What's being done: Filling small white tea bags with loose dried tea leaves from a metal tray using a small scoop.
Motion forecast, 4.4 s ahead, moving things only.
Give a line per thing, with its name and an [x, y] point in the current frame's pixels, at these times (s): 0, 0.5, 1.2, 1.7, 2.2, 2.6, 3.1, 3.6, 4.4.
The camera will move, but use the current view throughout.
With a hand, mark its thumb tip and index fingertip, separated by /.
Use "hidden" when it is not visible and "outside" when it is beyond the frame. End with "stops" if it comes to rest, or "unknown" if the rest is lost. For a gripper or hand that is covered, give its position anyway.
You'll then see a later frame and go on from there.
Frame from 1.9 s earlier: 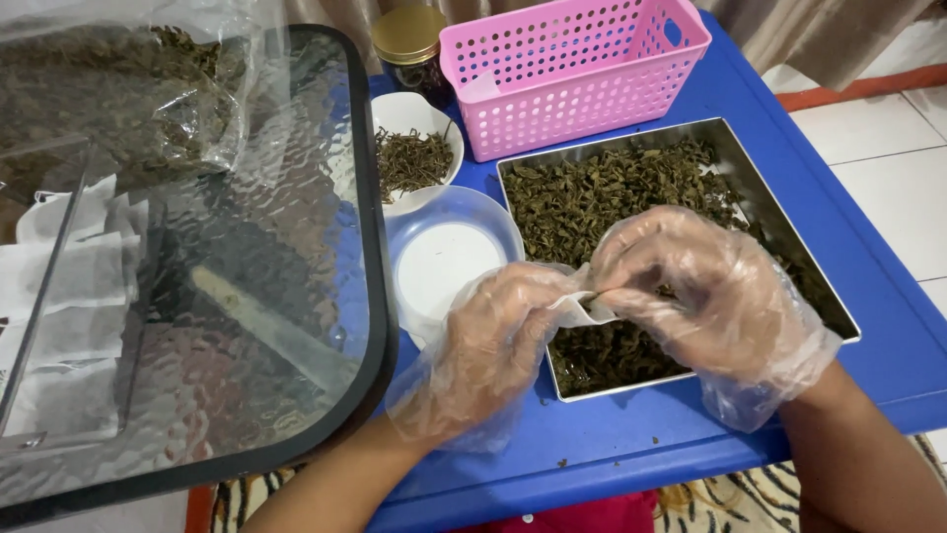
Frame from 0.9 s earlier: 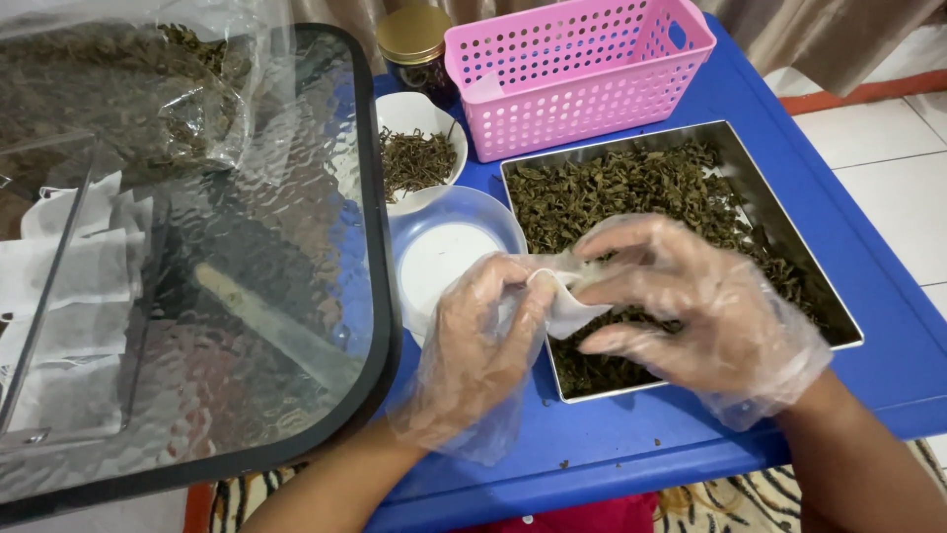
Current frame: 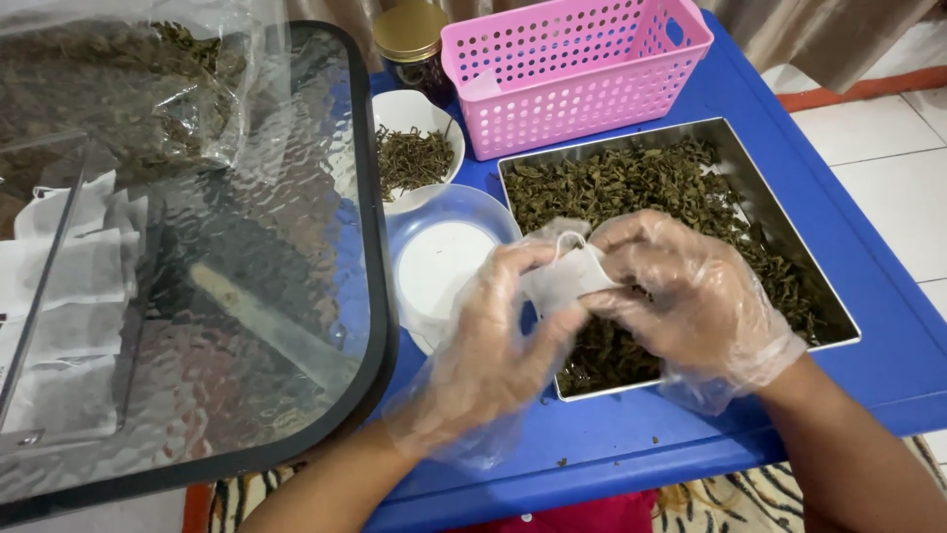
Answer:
small white drawstring tea bag: [567, 280] [573, 292] [562, 286] [560, 285] [559, 284] [562, 285] [558, 284] [598, 326] [561, 294]
left hand: [578, 309]/[566, 261] [566, 305]/[574, 273] [557, 305]/[560, 272] [556, 303]/[561, 282] [557, 302]/[558, 282] [558, 304]/[560, 280] [553, 302]/[555, 285] [589, 345]/[594, 325] [557, 316]/[563, 296]
right hand: [582, 306]/[583, 279] [635, 293]/[611, 274] [680, 277]/[667, 281] [653, 269]/[628, 263] [628, 309]/[609, 300] [626, 297]/[631, 301] [644, 254]/[635, 262] [545, 180]/[553, 205] [623, 221]/[611, 213]

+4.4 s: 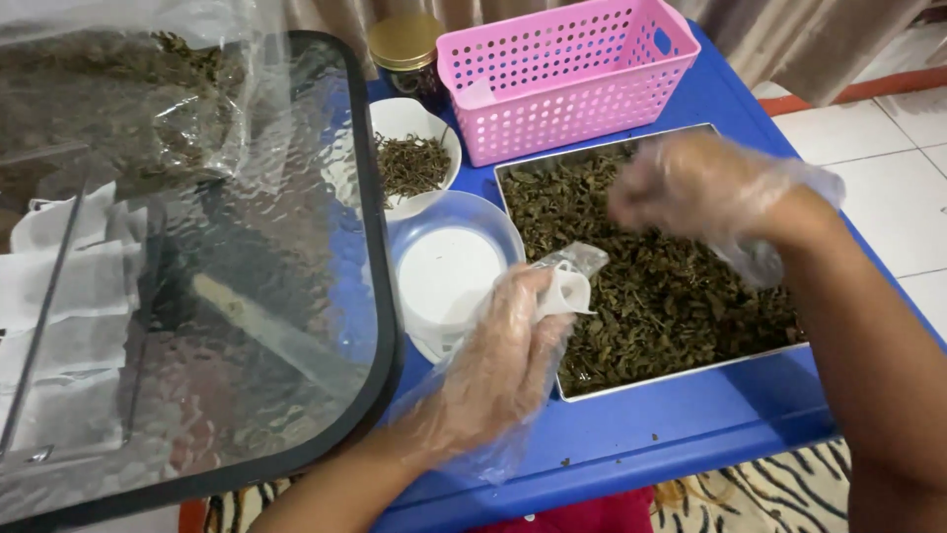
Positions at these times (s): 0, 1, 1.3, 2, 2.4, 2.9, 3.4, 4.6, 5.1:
small white drawstring tea bag: [565, 293] [567, 295] [566, 294] [584, 301] [594, 313] [582, 298] [579, 302] [578, 301] [576, 286]
left hand: [563, 314]/[566, 296] [563, 315]/[562, 291] [562, 314]/[562, 294] [572, 323]/[564, 269] [539, 318]/[584, 282] [580, 313]/[574, 273] [579, 314]/[576, 266] [586, 322]/[578, 276] [568, 306]/[573, 273]
right hand: [620, 222]/[608, 214] [661, 263]/[657, 261] [658, 269]/[659, 267] [640, 291]/[635, 277] [630, 310]/[622, 290] [640, 267]/[629, 265] [604, 334]/[592, 306] [629, 289]/[607, 295] [700, 306]/[708, 285]

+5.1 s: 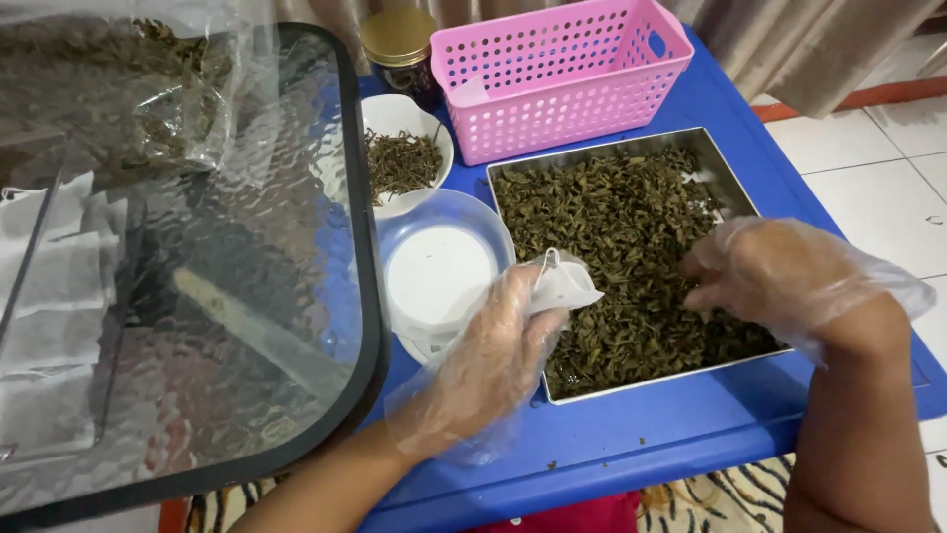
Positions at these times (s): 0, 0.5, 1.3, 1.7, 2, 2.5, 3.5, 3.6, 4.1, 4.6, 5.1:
small white drawstring tea bag: [565, 289] [569, 296] [590, 316] [586, 316] [585, 316] [586, 315] stops
pinch of dried tea leaves: hidden [643, 273] [614, 296] [603, 293] [603, 294] [603, 297] [594, 291] [593, 289] [600, 293] [610, 293] [602, 291]
left hand: [557, 309]/[562, 275] [566, 320]/[559, 275] [582, 337]/[582, 303] [579, 334]/[579, 307] [581, 335]/[583, 306] [586, 333]/[581, 315] [575, 326]/[573, 306] stops
right hand: [689, 310]/[698, 290] [657, 285]/[645, 272] [629, 301]/[616, 285] [621, 304]/[604, 283] [618, 311]/[609, 286] [618, 310]/[614, 287] [646, 304]/[649, 284] [646, 306]/[651, 276] [629, 280]/[626, 267] [623, 292]/[630, 285] [608, 304]/[615, 280]

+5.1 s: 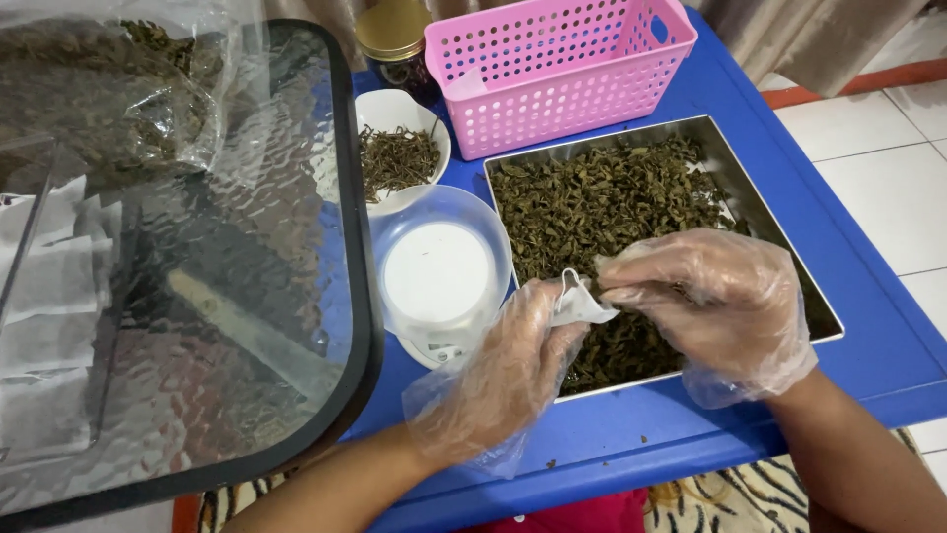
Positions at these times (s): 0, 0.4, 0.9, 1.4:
left hand: [574, 324]/[576, 305] [567, 316]/[571, 296] [565, 313]/[576, 292] [553, 302]/[562, 309]
right hand: [602, 302]/[608, 277] [613, 292]/[610, 261] [593, 302]/[602, 265] [599, 301]/[592, 298]

